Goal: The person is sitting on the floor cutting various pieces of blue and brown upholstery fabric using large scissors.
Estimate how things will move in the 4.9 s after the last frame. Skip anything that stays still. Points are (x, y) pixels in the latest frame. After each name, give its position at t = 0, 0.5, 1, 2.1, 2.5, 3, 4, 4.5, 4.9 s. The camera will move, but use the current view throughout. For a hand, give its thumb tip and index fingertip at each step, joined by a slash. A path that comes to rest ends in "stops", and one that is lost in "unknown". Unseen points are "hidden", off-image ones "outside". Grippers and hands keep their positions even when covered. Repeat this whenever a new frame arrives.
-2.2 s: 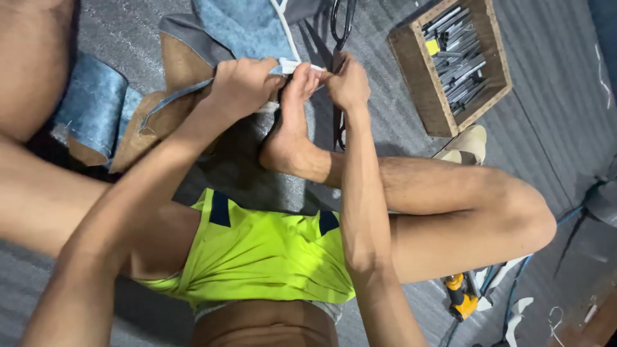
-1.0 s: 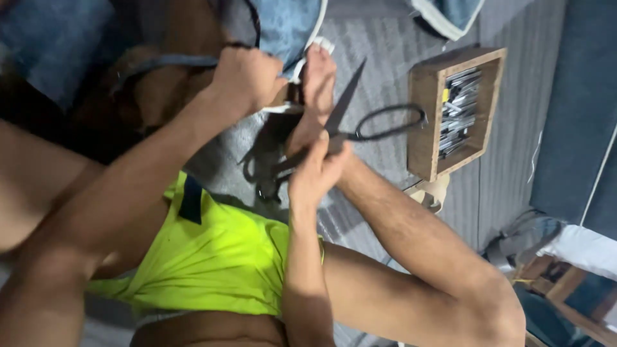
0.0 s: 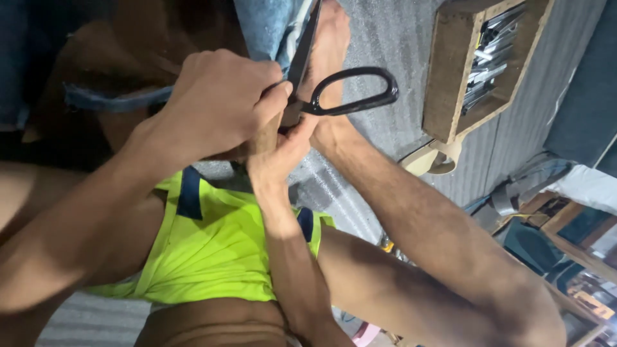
large black scissors: (292, 108) outside hidden hidden (343, 254) (379, 129) (388, 115) (370, 126) (376, 77)
blue and brown upholstery cover with white piping: (217, 34) (271, 87) (268, 12) outside (304, 24) (353, 29) (323, 45) (314, 45) (303, 45)
left hand: (287, 89)/(264, 95) (289, 69)/(279, 64) (347, 65)/(345, 63) (336, 42)/(332, 39) (389, 84)/(382, 67) (401, 92)/(386, 79) (394, 93)/(377, 87) (384, 95)/(371, 91) (369, 92)/(363, 87)
right hand: (269, 104)/(305, 89) (384, 83)/(388, 63) (389, 73)/(396, 57) (332, 75)/(343, 39) (396, 134)/(429, 94) (368, 131)/(378, 122) (379, 119)/(417, 95) (370, 108)/(388, 89) (354, 91)/(381, 80)

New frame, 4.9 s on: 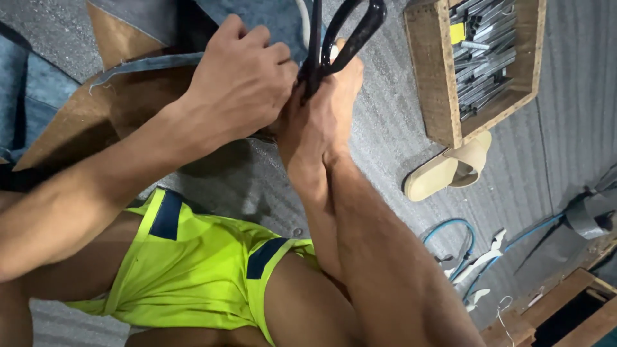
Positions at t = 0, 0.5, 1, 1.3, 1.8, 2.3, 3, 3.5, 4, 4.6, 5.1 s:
large black scissors: (314, 72) (315, 106) (325, 94) (327, 98) (329, 101) (339, 110) (329, 112) (348, 133) (341, 137) (335, 135) (330, 127)
blue and brown upholstery cover with white piping: (191, 43) (189, 44) (184, 48) (181, 48) (227, 42) (219, 49) (219, 51) (232, 47) (273, 86) (260, 86) (216, 42)
left hand: (282, 81)/(277, 78) (299, 73)/(285, 68) (291, 79)/(269, 75) (292, 21)/(278, 17) (335, 58)/(322, 49) (315, 60)/(311, 56) (319, 51)/(320, 42) (338, 46)/(340, 29) (334, 38)/(327, 29) (322, 38)/(312, 43) (321, 58)/(308, 52)
right hand: (294, 91)/(315, 73) (283, 129)/(317, 110) (298, 123)/(323, 100) (292, 126)/(317, 103) (305, 128)/(313, 111) (317, 120)/(329, 102) (308, 123)/(309, 114) (324, 136)/(328, 127) (319, 142)/(329, 128) (315, 140)/(319, 130) (309, 138)/(310, 128)

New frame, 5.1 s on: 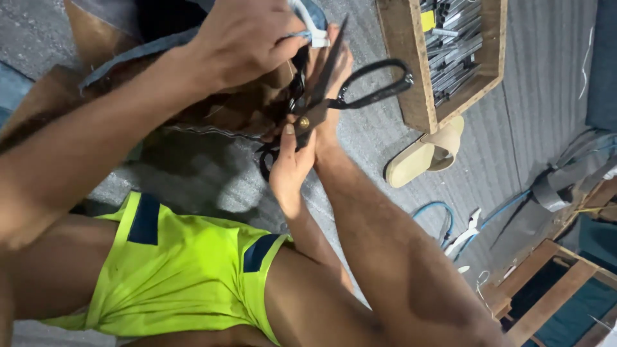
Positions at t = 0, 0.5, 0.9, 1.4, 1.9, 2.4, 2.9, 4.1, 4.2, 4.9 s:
large black scissors: (310, 116) (296, 103) (296, 91) (294, 92) (286, 105) (293, 119) (296, 130) (299, 77) (294, 88) (325, 128)
blue and brown upholstery cover with white piping: (188, 29) (187, 39) (182, 41) (167, 38) (174, 37) (199, 39) (206, 50) (198, 54) (201, 51) (209, 45)
left hand: (298, 44)/(284, 38) (288, 46)/(285, 36) (285, 54)/(281, 44) (272, 50)/(271, 39) (275, 33)/(271, 25) (310, 33)/(297, 22) (301, 22)/(296, 22) (288, 46)/(280, 43) (283, 39)/(274, 38) (313, 43)/(304, 37)
right hand: (290, 128)/(291, 117) (278, 130)/(280, 116) (276, 121)/(278, 106) (276, 112)/(279, 95) (268, 131)/(268, 117) (271, 142)/(269, 140) (273, 150)/(273, 146) (279, 117)/(281, 97) (275, 126)/(277, 109) (309, 130)/(306, 119)

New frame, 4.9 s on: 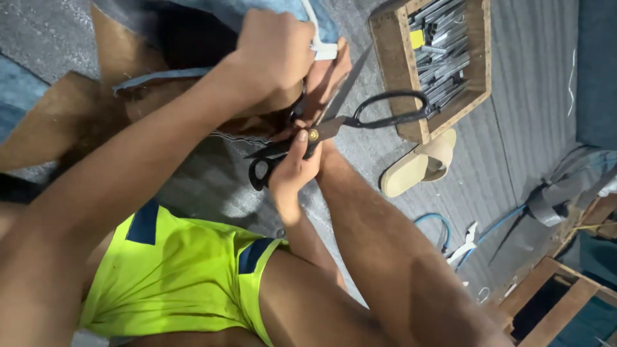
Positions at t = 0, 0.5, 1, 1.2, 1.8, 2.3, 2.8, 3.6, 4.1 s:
large black scissors: (320, 131) (315, 135) (316, 137) (315, 137) (314, 112) (297, 165) (315, 143) (350, 99) (352, 113)
blue and brown upholstery cover with white piping: (212, 48) (214, 54) (203, 41) (213, 45) (219, 31) (226, 5) (200, 27) (227, 66) (238, 79)
left hand: (310, 50)/(302, 44) (317, 52)/(306, 31) (327, 48)/(312, 41) (320, 49)/(312, 40) (305, 82)/(289, 79) (305, 56)/(294, 38) (291, 54)/(281, 49) (318, 76)/(313, 84) (320, 82)/(320, 88)
right hand: (305, 132)/(302, 122) (313, 133)/(320, 118) (314, 135)/(330, 117) (313, 134)/(332, 114) (295, 116)/(310, 108) (331, 54)/(325, 57) (319, 51)/(306, 55) (339, 104)/(347, 113) (340, 122)/(353, 121)

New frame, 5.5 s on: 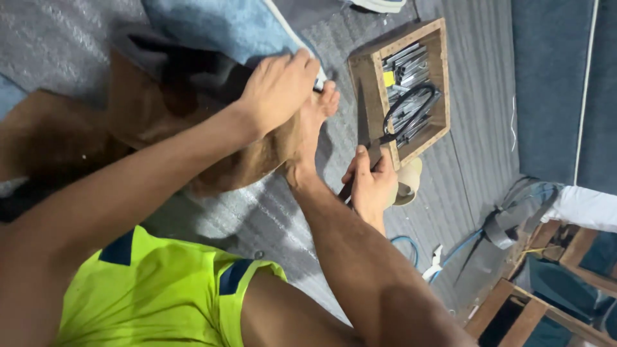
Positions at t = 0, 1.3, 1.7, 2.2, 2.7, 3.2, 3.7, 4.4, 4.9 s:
large black scissors: (374, 149) (326, 115) (328, 106) (407, 189) (339, 165) (333, 169) (318, 156) (305, 153) (325, 167)
blue and brown upholstery cover with white piping: (227, 72) (216, 75) (204, 77) (210, 92) (188, 102) (187, 101) (199, 103) (199, 109) (193, 106)
left hand: (302, 82)/(305, 69) (300, 71)/(293, 69) (284, 69)/(278, 71) (294, 113)/(283, 99) (250, 138)/(242, 134) (241, 131)/(232, 132) (266, 139)/(252, 138) (252, 137)/(245, 138) (242, 132)/(230, 132)
right hand: (361, 147)/(358, 158) (317, 120)/(327, 121) (320, 114)/(329, 119) (407, 213)/(412, 191) (339, 183)/(325, 141) (328, 184)/(319, 145) (317, 172)/(309, 132) (302, 164)/(295, 124) (321, 180)/(313, 140)

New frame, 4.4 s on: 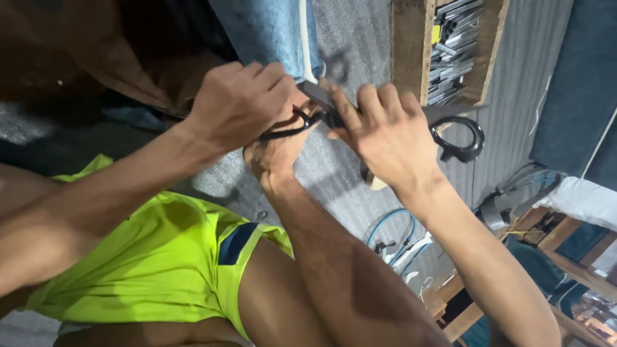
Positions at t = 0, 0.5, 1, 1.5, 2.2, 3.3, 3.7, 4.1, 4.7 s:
large black scissors: (342, 118) (363, 137) (367, 150) (346, 115) (362, 115) (339, 95) (365, 108) (329, 91) (330, 85)
blue and brown upholstery cover with white piping: (222, 43) (215, 38) (213, 35) (212, 36) (198, 34) (188, 46) (188, 48) (179, 53) (156, 51)
left hand: (282, 88)/(274, 88) (272, 80)/(258, 79) (273, 72)/(259, 75) (268, 89)/(259, 81) (291, 74)/(285, 64) (283, 84)/(277, 75) (276, 84)/(275, 74) (279, 87)/(272, 76) (264, 73)/(265, 65)
right hand: (335, 130)/(336, 80) (355, 151)/(356, 103) (363, 165)/(360, 118) (337, 132)/(336, 82) (354, 139)/(356, 86) (331, 119)/(330, 71) (356, 130)/(354, 82) (338, 99)/(329, 67) (330, 106)/(342, 71)

